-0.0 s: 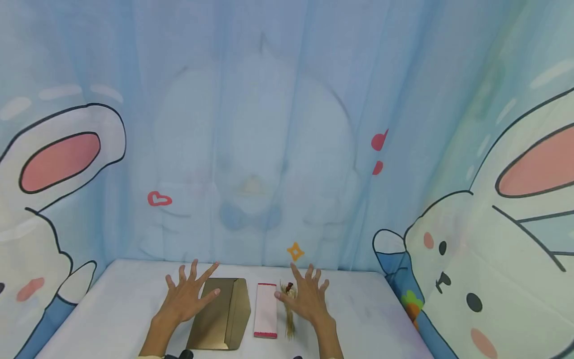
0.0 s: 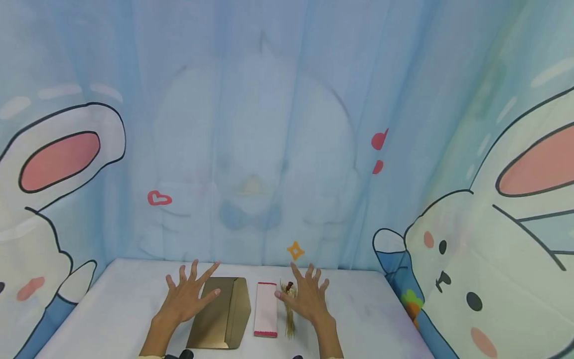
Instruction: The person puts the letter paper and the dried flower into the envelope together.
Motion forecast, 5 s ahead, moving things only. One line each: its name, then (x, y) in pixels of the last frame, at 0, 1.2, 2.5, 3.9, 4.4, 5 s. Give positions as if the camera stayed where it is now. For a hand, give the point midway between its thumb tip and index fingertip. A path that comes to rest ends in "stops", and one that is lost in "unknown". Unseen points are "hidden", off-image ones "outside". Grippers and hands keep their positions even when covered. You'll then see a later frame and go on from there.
folded pink letter paper with red edges: (265, 310) (265, 310) (261, 300) (234, 307) (231, 306) (230, 304)

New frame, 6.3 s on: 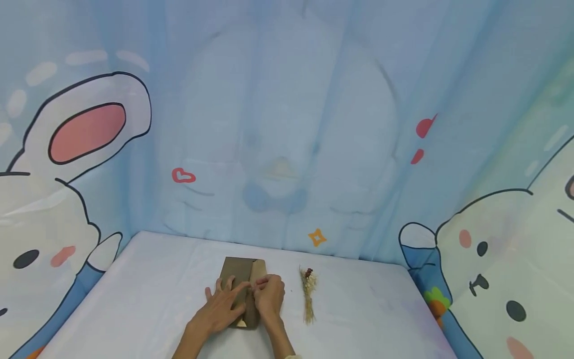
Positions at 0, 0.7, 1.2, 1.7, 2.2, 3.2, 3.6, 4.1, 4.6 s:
small dried flower bouquet: (308, 293) (308, 293) (310, 294) (310, 295) (310, 292) (274, 288) (264, 289) (255, 291) (249, 290)
right hand: (274, 281) (321, 272) (326, 288) (326, 289) (325, 284) (291, 278) (282, 279) (273, 284) (269, 284)

